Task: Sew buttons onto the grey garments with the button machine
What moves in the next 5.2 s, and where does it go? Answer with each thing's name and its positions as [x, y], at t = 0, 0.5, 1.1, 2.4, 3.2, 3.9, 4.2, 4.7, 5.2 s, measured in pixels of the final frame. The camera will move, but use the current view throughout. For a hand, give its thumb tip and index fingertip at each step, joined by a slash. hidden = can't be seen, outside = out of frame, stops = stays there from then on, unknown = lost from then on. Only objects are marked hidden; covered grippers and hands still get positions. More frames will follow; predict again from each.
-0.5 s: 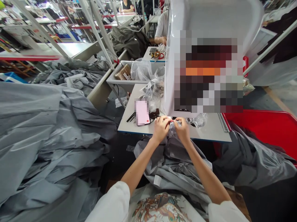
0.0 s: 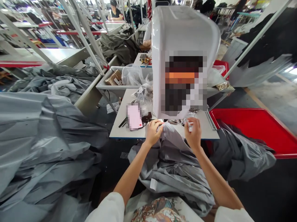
small button: hidden hidden hidden hidden hidden [196, 122] [170, 127] [164, 124] [165, 124]
right hand: [187, 123]/[186, 120] [190, 121]/[187, 121] [189, 121]/[186, 120] [190, 120]/[190, 119] [194, 121]/[193, 119] [195, 123]/[194, 121] [170, 127]/[169, 126] [163, 124]/[164, 125] [165, 124]/[164, 125]

